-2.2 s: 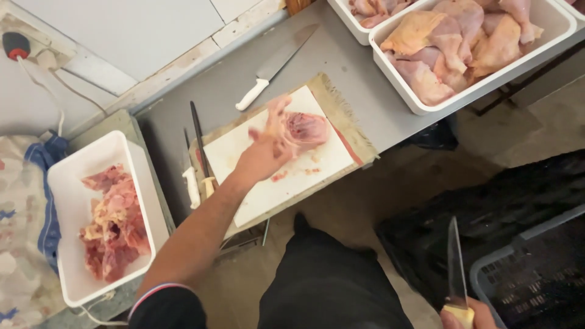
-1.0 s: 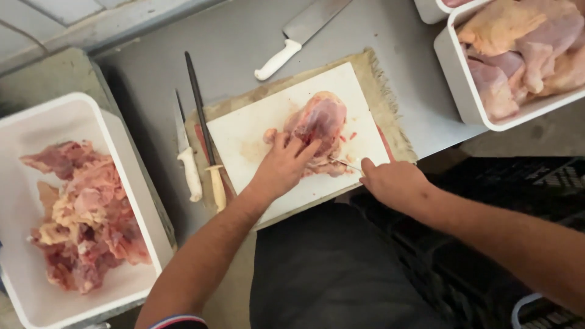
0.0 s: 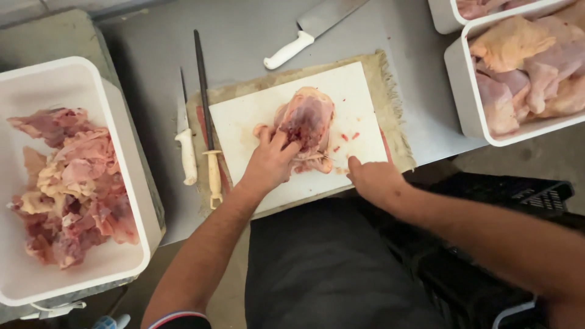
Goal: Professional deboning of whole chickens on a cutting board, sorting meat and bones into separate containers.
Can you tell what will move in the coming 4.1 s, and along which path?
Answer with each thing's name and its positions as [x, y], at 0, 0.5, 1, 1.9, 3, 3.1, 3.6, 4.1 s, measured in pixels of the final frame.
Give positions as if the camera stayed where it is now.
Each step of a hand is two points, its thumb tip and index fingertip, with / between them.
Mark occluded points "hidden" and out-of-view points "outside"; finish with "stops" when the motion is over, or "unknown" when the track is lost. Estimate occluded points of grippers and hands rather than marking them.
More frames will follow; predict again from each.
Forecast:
boning knife with cream handle: [346, 171] [399, 174] [318, 128] [325, 136] [346, 168] [351, 164] [344, 164] [386, 204]
raw chicken carcass with breast: [305, 125] [300, 123] [282, 134] [278, 121] [288, 116] [290, 116] [291, 119] [279, 128]
left hand: [294, 156]/[296, 146] [298, 122]/[278, 93] [276, 140]/[240, 119] [287, 148]/[268, 130] [299, 135]/[278, 117] [300, 138]/[278, 118] [299, 142]/[277, 111] [328, 138]/[324, 145]
right hand: [352, 172]/[358, 170] [399, 196]/[417, 187] [305, 138]/[313, 148] [323, 146]/[339, 140] [346, 185]/[364, 179] [353, 177]/[367, 168] [345, 173]/[352, 156] [382, 221]/[396, 218]

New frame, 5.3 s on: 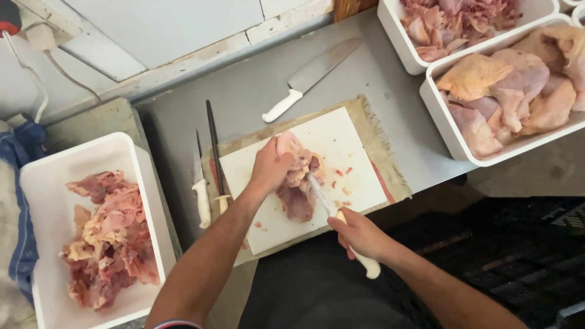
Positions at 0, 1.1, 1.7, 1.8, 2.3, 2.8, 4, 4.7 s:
boning knife with cream handle: [335, 213] [355, 203] [315, 195] [314, 208] [371, 163] [336, 185] [350, 160] [352, 205]
raw chicken carcass with breast: [297, 183] [309, 160] [311, 150] [309, 150] [322, 178] [307, 192] [306, 178] [317, 178]
left hand: [291, 157]/[287, 146] [287, 162]/[273, 167] [298, 159]/[296, 156] [288, 163]/[286, 163] [276, 193]/[279, 185] [297, 179]/[283, 181] [284, 163]/[287, 168] [295, 136]/[293, 139]
right hand: [330, 218]/[335, 231] [350, 219]/[363, 216] [304, 199]/[313, 194] [307, 219]/[318, 214] [360, 166]/[377, 161] [317, 205]/[337, 188] [337, 177]/[352, 161] [360, 219]/[359, 203]

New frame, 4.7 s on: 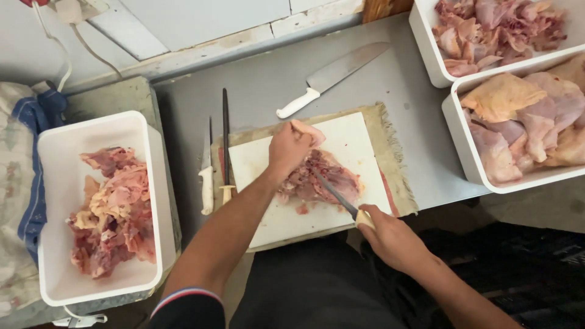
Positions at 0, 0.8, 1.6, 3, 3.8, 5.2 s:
boning knife with cream handle: [353, 211] [329, 187] [325, 190] [306, 198] [299, 208] [308, 196]
raw chicken carcass with breast: [322, 179] [316, 180] [314, 178] [331, 159] [348, 139] [348, 139]
raw chicken wing piece: hidden hidden hidden hidden [248, 180] [259, 191]
left hand: [304, 135]/[302, 137] [280, 137]/[284, 135] [251, 138]/[256, 139] [296, 203]/[288, 175] [253, 204]/[252, 190] [266, 194]/[263, 183]
right hand: [359, 227]/[361, 210] [336, 203]/[327, 179] [342, 208]/[324, 185] [305, 215]/[310, 190] [311, 229]/[298, 203] [316, 209]/[314, 193]

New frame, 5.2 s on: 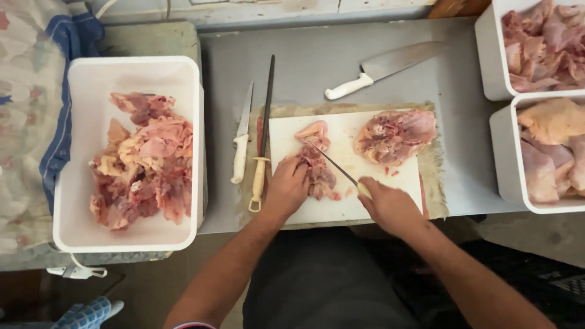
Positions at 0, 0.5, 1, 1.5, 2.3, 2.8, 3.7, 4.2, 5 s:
boning knife with cream handle: [355, 183] [345, 174] [329, 167] [378, 193] [354, 184] [329, 189] [346, 194] [353, 190] [493, 322]
raw chicken wing piece: [314, 136] [316, 135] [318, 137] [344, 129] stops
raw chicken wing piece: [297, 169] [295, 167] [290, 169] [300, 171] [314, 149] [308, 156] [309, 163] stops
small raw chicken offcut: hidden hidden hidden hidden hidden hidden [314, 192] [304, 188] outside
left hand: [309, 174]/[308, 162] [307, 170]/[306, 160] [305, 169]/[305, 158] [297, 174]/[283, 150] [319, 193]/[314, 185] [317, 143]/[302, 130] [321, 199]/[315, 193] [308, 189]/[299, 189] outside
right hand: [361, 198]/[360, 181] [350, 187]/[363, 180] [330, 178]/[341, 173] [383, 209]/[392, 198] [363, 192]/[366, 182] [334, 195]/[344, 187] [355, 207]/[365, 200] [366, 200]/[367, 189] outside

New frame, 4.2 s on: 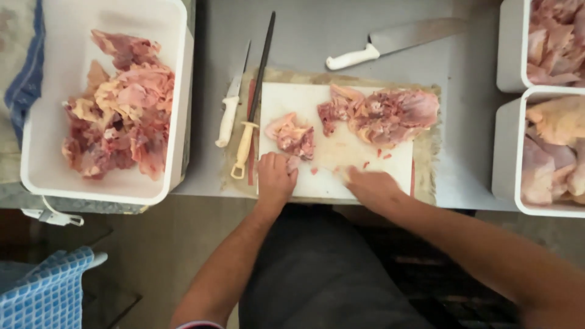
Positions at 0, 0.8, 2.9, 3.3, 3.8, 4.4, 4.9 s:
boning knife with cream handle: [340, 174] [455, 321] [401, 292] [439, 235] [413, 158] [418, 145] [447, 153]
raw chicken carcass with breast: [396, 116] [396, 116] [396, 116] [396, 116] [378, 137] [355, 135] [345, 133]
raw chicken wing piece: [338, 106] [338, 106] outside hidden hidden hidden hidden
raw chicken wing piece: [292, 136] [292, 136] outside hidden hidden hidden hidden
small raw chicken offcut: [290, 164] outside hidden hidden hidden hidden hidden
left hand: [293, 166]/[284, 165] outside outside [435, 73]/[422, 78] [395, 103]/[382, 121] [369, 167]/[367, 151] [397, 152]/[383, 146]
right hand: [351, 185]/[354, 175] outside [385, 292]/[386, 291] [423, 231]/[410, 232] [401, 162]/[400, 153] [393, 146]/[403, 152] [418, 160]/[427, 164]

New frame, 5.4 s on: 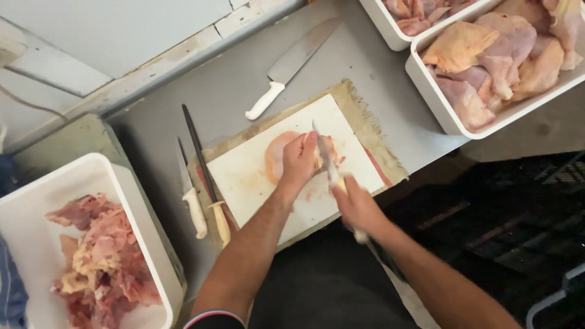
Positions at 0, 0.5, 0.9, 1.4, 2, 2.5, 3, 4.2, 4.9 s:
boning knife with cream handle: [334, 175] [327, 206] [322, 176] [321, 197] [336, 191] [339, 219] [344, 206] [334, 194] [344, 178]
raw chicken carcass with breast: [297, 156] [297, 152] [305, 156] [305, 155] [307, 156] [293, 160] [294, 158] [285, 163] [334, 136]
left hand: [313, 134]/[313, 153] [266, 129]/[275, 135] [296, 154]/[297, 140] [279, 151]/[274, 139] [295, 137]/[293, 138] [252, 119]/[252, 119] [288, 184]/[269, 169] [248, 190]/[243, 186] [329, 164]/[322, 168]
right hand: [327, 190]/[335, 190] [324, 221]/[331, 209] [321, 186]/[324, 161] [324, 213]/[318, 184] [341, 203]/[329, 178] [351, 229]/[333, 209] [352, 217]/[335, 190] [362, 201]/[331, 191] [345, 190]/[345, 165]

